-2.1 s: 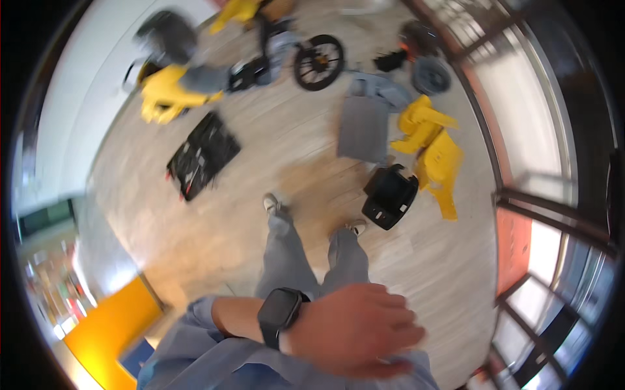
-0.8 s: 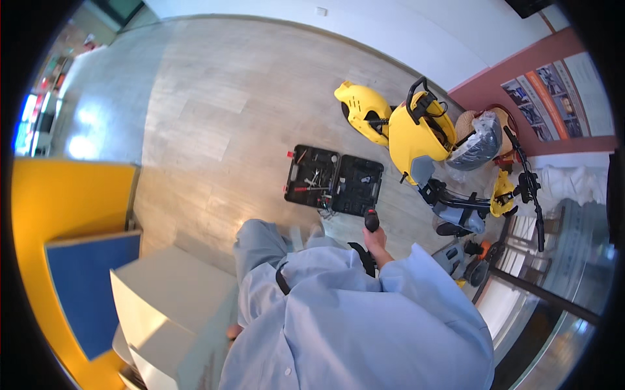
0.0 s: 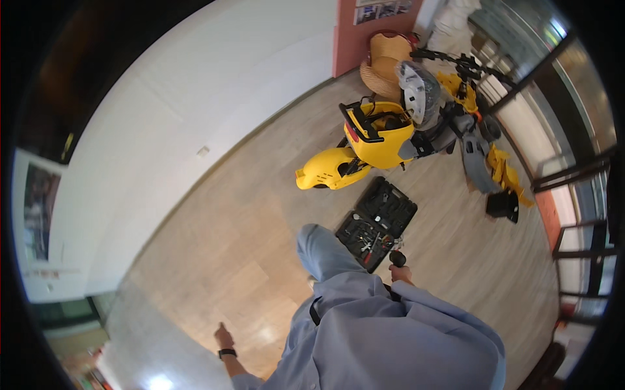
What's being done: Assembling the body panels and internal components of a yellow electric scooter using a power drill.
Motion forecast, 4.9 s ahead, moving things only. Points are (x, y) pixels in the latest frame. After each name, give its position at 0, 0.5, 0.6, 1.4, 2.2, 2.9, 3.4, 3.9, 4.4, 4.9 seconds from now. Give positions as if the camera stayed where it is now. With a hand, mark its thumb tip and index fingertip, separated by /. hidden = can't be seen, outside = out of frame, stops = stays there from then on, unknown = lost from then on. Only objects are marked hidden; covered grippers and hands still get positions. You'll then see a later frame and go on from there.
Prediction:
black cordless power drill: (397, 260) (369, 248) (364, 235) (385, 162) (366, 132) (364, 134) (376, 129) (376, 131) stops
left hand: (218, 320)/(222, 332) (217, 250)/(215, 251) (214, 216)/(212, 219) (363, 115)/(354, 119) (358, 117)/(356, 114) (360, 114)/(357, 113) (360, 116)/(358, 113) (360, 118)/(357, 115) (358, 118)/(357, 114) (361, 124)/(366, 122)
right hand: (389, 267)/(394, 272) (358, 246)/(358, 252) (355, 235)/(355, 242) (368, 152)/(368, 160) (362, 129)/(369, 135) (359, 131)/(369, 137) (372, 124)/(380, 132) (372, 126)/(381, 133) (371, 127)/(380, 132) (370, 130)/(376, 134)

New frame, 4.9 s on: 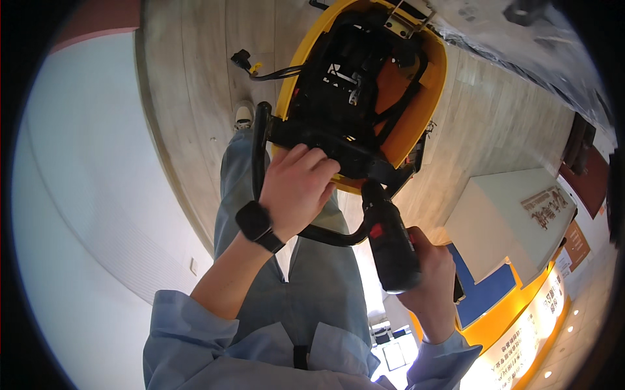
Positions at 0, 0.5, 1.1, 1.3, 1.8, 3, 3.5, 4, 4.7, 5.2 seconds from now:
black cordless power drill: (390, 240) (376, 236) (389, 265) (394, 267) (397, 266) (395, 265) (393, 265) (376, 235) (387, 233) (400, 216)
left hand: (330, 182)/(333, 170) (345, 180)/(351, 165) (356, 179)/(361, 167) (357, 179)/(357, 171) (358, 169)/(337, 172) (355, 164)/(332, 169) (348, 176)/(342, 186) (352, 172)/(356, 154) (367, 169)/(367, 154) (359, 173)/(367, 155)
right hand: (391, 258)/(404, 245) (374, 259)/(396, 245) (386, 286)/(401, 265) (392, 288)/(405, 268) (394, 285)/(407, 265) (395, 284)/(405, 267) (391, 283)/(405, 264) (379, 259)/(391, 237) (379, 256)/(393, 237) (394, 246)/(402, 232)

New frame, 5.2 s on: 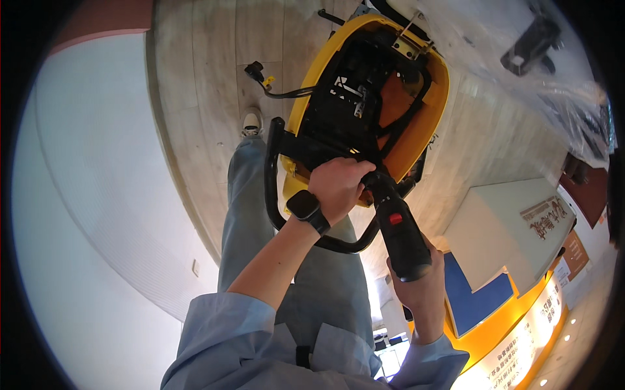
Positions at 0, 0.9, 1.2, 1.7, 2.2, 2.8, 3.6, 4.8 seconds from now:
black cordless power drill: (398, 226) (403, 234) (406, 237) (408, 239) (411, 231) (338, 243) (328, 230) (355, 232)
left hand: (362, 185)/(370, 168) (367, 185)/(373, 176) (367, 186)/(370, 179) (365, 183)/(376, 173) (362, 197)/(368, 181) (312, 238)/(304, 207) (314, 236)/(305, 193) (316, 219)/(309, 182)
right hand: (393, 253)/(399, 240) (395, 257)/(405, 242) (406, 254)/(415, 245) (408, 258)/(417, 245) (404, 257)/(416, 243) (335, 266)/(349, 246) (333, 251)/(347, 231) (331, 265)/(338, 251)

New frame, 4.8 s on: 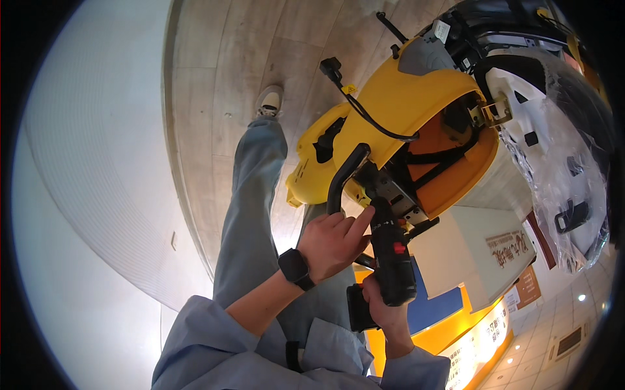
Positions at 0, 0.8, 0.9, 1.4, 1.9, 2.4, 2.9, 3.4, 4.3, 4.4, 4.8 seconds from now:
black cordless power drill: (391, 255) (387, 300) (373, 320) (411, 360) (389, 361) (378, 340) (367, 273) (380, 251) (396, 250) (395, 248) (387, 247)
left hand: (362, 240)/(371, 211) (376, 251)/(379, 245) (403, 293)/(408, 291) (428, 388)/(437, 383) (424, 375)/(427, 353) (417, 331)/(413, 314) (367, 241)/(368, 242) (373, 212)/(382, 222) (386, 220)/(401, 235) (386, 219)/(400, 234) (381, 216)/(400, 230)
right hand: (366, 281)/(373, 269) (373, 312)/(370, 305) (368, 313)/(370, 306) (373, 335)/(395, 337) (367, 336)/(382, 332) (347, 329)/(359, 319) (366, 288)/(382, 269) (373, 268)/(390, 250) (379, 270)/(394, 252) (378, 269)/(394, 250) (376, 266)/(393, 244)

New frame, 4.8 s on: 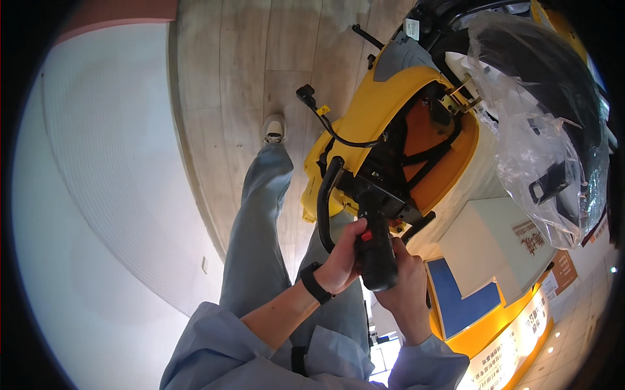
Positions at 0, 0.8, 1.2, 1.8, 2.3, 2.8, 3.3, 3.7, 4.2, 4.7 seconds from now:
black cordless power drill: (375, 246) (377, 252) (377, 248) (377, 247) (376, 246) (374, 245) (372, 261) (377, 313) (393, 366) outside
left hand: (362, 217)/(386, 229) (366, 241)/(387, 238) (374, 249)/(387, 232) (377, 246)/(389, 234) (376, 246)/(390, 235) (370, 237)/(390, 236) (366, 258)/(388, 251) (385, 317)/(389, 296) (419, 373)/(417, 355) outside
right hand: (367, 264)/(383, 242) (364, 271)/(382, 246) (368, 270)/(388, 252) (367, 271)/(386, 254) (368, 269)/(386, 245) (371, 264)/(389, 241) (370, 283)/(389, 264) (366, 312)/(381, 296) (378, 349)/(386, 346) (383, 378)/(394, 378)

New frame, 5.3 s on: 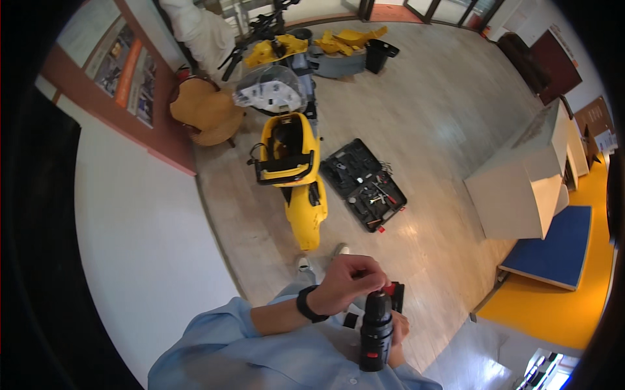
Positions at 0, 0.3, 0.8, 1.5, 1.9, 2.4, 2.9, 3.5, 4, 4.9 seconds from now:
black cordless power drill: (376, 330) (367, 329) (424, 266) (439, 224) (419, 197) (415, 189) (417, 191) (416, 182) (421, 172) (421, 172)
small dark screw: hidden (329, 241) (338, 219) (358, 205) (355, 194) hidden hidden hidden hidden hidden
left hand: (382, 281)/(384, 278) (316, 220)/(336, 226) (337, 221)/(340, 212) (361, 205)/(361, 207) (358, 193)/(354, 194) (359, 186)/(357, 188) (348, 177)/(346, 179) (358, 172)/(355, 173) (359, 162)/(359, 160) (359, 162)/(356, 159)
right hand: (371, 321)/(380, 317) (363, 323)/(373, 320) (417, 268)/(412, 264) (438, 220)/(435, 222) (417, 198)/(413, 201) (414, 191)/(412, 195) (417, 193)/(413, 196) (417, 182)/(412, 187) (423, 172)/(416, 177) (423, 173)/(417, 177)

